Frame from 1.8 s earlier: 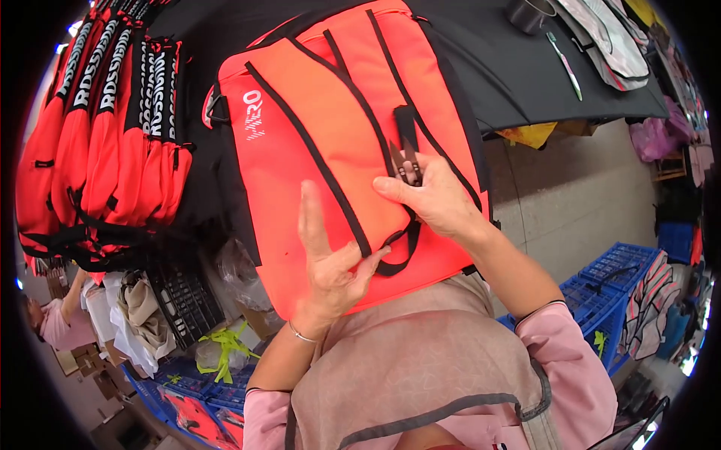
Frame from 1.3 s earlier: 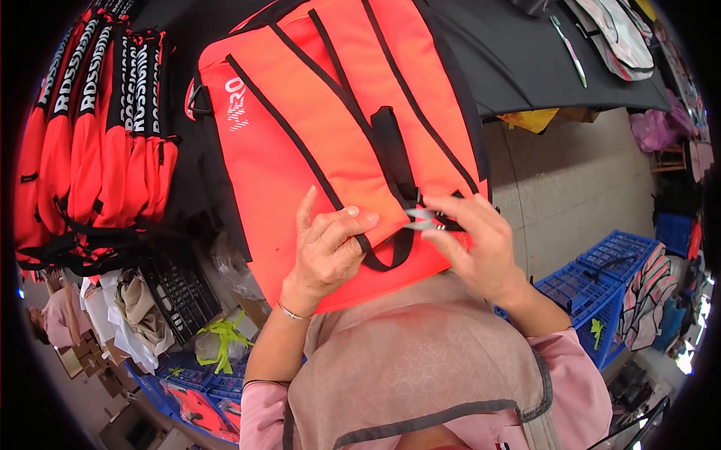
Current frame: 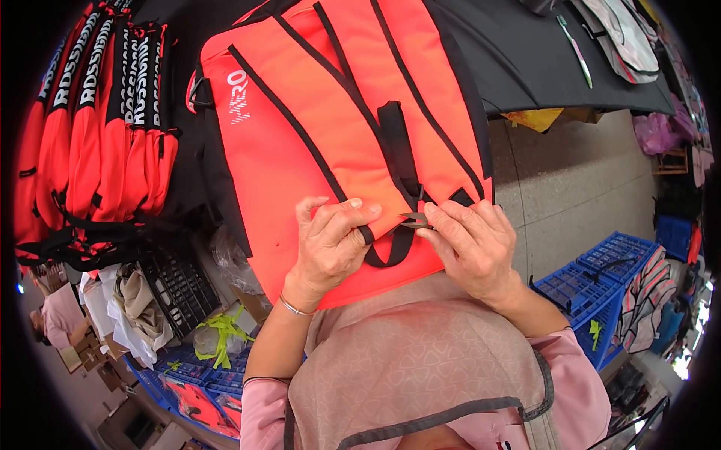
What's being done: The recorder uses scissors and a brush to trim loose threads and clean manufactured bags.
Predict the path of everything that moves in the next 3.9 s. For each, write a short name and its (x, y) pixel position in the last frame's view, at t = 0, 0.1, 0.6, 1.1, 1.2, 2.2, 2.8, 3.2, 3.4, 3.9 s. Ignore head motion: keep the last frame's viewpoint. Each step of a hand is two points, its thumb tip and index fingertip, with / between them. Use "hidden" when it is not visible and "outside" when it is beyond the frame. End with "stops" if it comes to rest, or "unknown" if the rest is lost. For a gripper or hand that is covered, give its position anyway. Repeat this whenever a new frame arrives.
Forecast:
small thread snips: (424, 220) (421, 221) (421, 220) (421, 219) (421, 220) (423, 206) (421, 203) stops
left hand: (363, 232)/(367, 232) (363, 231)/(366, 232) (362, 231)/(366, 230) (364, 232)/(368, 230) (364, 230)/(368, 228) (387, 224)/(382, 211) (378, 229)/(380, 214) stops

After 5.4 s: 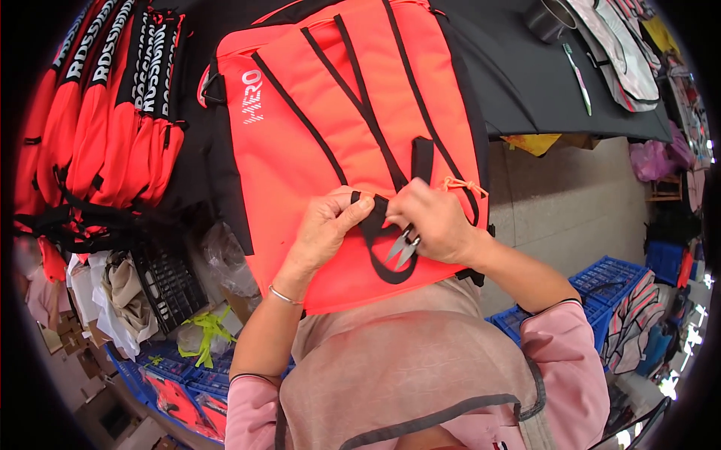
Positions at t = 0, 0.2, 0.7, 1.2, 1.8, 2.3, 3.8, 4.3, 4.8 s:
small thread snips: (406, 244) (420, 233) (408, 238) (423, 241) (453, 218) (437, 237) (447, 201) (427, 210) (435, 199)
left hand: (371, 200)/(380, 209) (375, 205)/(381, 212) (375, 206)/(383, 210) (383, 215)/(382, 218) (382, 244)/(394, 234) (378, 240)/(389, 235) (395, 239)/(395, 221) (393, 235)/(394, 217) (389, 233)/(391, 218)
right hand: (394, 222)/(396, 214) (402, 217)/(402, 208) (391, 219)/(391, 210) (413, 230)/(407, 219) (427, 226)/(433, 196) (438, 247)/(453, 227) (438, 200)/(430, 195) (422, 223)/(439, 207) (424, 215)/(431, 201)

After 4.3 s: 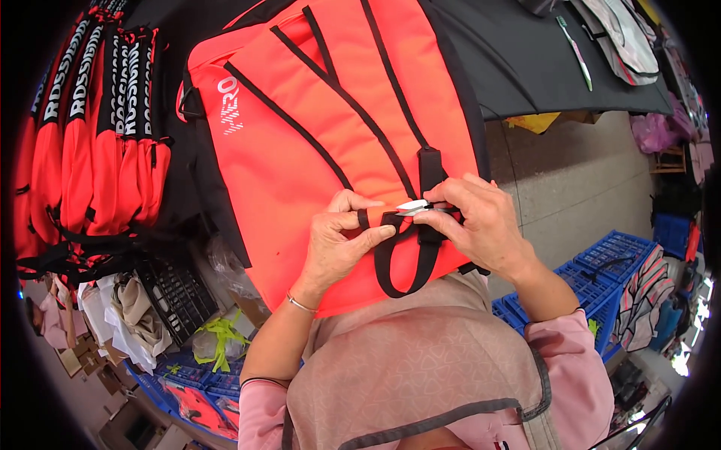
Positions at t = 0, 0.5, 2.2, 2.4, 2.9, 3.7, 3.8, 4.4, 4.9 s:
neon orange HERO backpack: (333, 146) (332, 148) (342, 133) (332, 141) (320, 137) (324, 144) (319, 144) (329, 132) (334, 131)
small thread snips: (424, 207) (432, 194) (455, 155) (449, 113) (292, 120) (218, 110) (218, 98) (257, 62) (251, 70)
left hand: (391, 234)/(390, 214) (386, 232)/(387, 216) (396, 236)/(379, 238) (384, 279)/(357, 283) (208, 178)/(202, 168) (226, 142)/(212, 138) (219, 143)/(215, 137) (218, 119)/(204, 111) (216, 116)/(211, 121)
right hand: (419, 221)/(436, 203) (421, 212)/(428, 196) (429, 169)/(441, 142) (418, 117)/(421, 94) (281, 122)/(282, 112) (226, 106)/(208, 86) (218, 98)/(203, 80) (245, 83)/(245, 71) (240, 87)/(239, 75)

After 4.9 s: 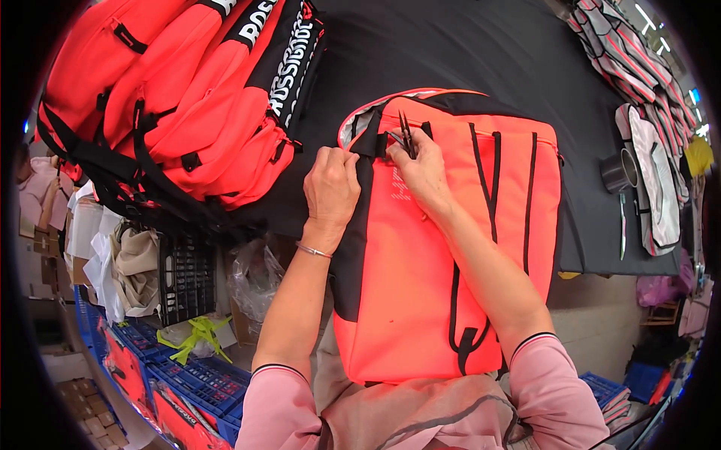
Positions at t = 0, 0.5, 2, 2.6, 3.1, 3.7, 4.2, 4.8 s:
neon orange HERO backpack: (445, 231) (440, 229) (448, 253) (446, 255) (448, 253) (448, 252) stops
small thread snips: (407, 138) (386, 137) (402, 157) (415, 149) (421, 156) (426, 134) (431, 125) (402, 130)
left hand: (356, 157)/(348, 159) (350, 158)/(327, 151) (380, 189)/(391, 172) (386, 191)/(395, 178) (385, 183)/(396, 175) (392, 183)/(394, 177) (413, 183)/(395, 182) (399, 270)/(386, 232)
right hand: (391, 147)/(392, 134) (384, 150)/(393, 124) (416, 168)/(428, 148) (423, 156)/(438, 143) (435, 168)/(444, 143) (425, 144)/(444, 131) (396, 132)/(414, 98) (383, 142)/(402, 134)

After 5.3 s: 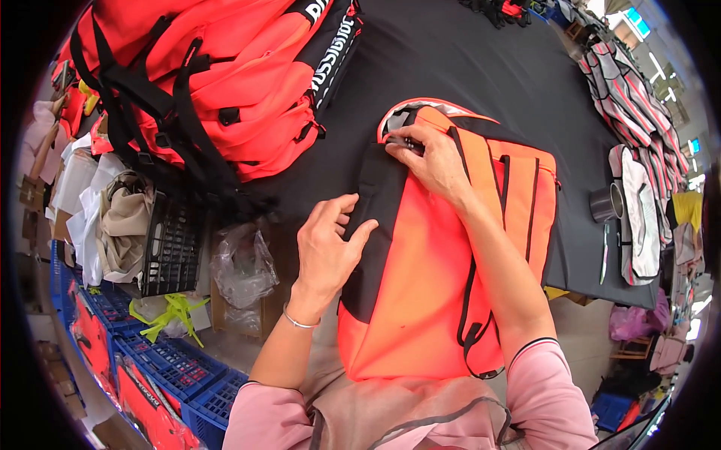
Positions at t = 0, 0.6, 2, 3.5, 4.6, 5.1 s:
small thread snips: (406, 143) (379, 187) (392, 189) (407, 256) (372, 170) (380, 169)
left hand: (373, 224)/(353, 198) (366, 219)/(348, 201) (372, 322)/(336, 262) (356, 213)/(339, 182) (320, 192)/(332, 175) (336, 213)/(345, 206)
right hand: (391, 150)/(399, 135) (377, 194)/(393, 189) (374, 202)/(399, 176) (383, 264)/(404, 237) (353, 199)/(386, 163) (364, 218)/(391, 176)

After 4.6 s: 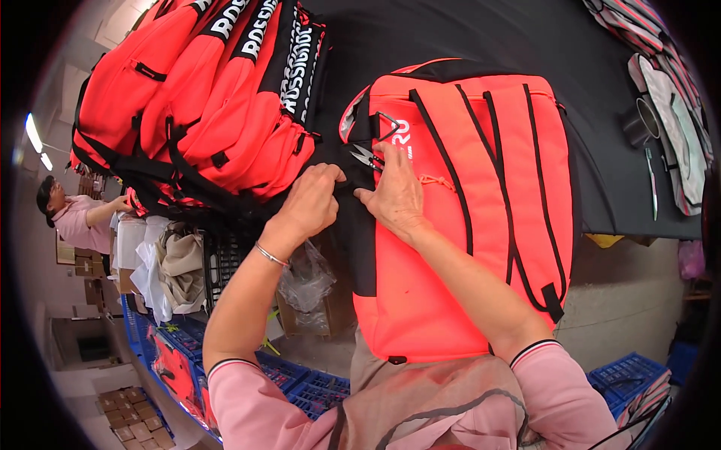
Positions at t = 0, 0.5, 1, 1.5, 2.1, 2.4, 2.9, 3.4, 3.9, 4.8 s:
small thread snips: (370, 159) (376, 156) (378, 163) (379, 166) (380, 168) (385, 186) (379, 264) (398, 228) (571, 204) (606, 139)
left hand: (329, 193)/(335, 175) (345, 207)/(355, 199) (346, 200)/(336, 192) (346, 203)/(348, 198) (333, 256)/(342, 251) (337, 239)/(340, 238) (349, 281)/(344, 264) (351, 263)/(348, 253) (361, 291)/(346, 259) (342, 249)/(323, 227)
right hand: (362, 191)/(380, 148) (372, 205)/(392, 159) (372, 197)/(391, 156) (371, 198)/(389, 154) (372, 193)/(391, 149) (371, 204)/(383, 176) (379, 249)/(373, 239) (383, 229)/(382, 223) (565, 199)/(573, 193) (603, 141)/(611, 129)

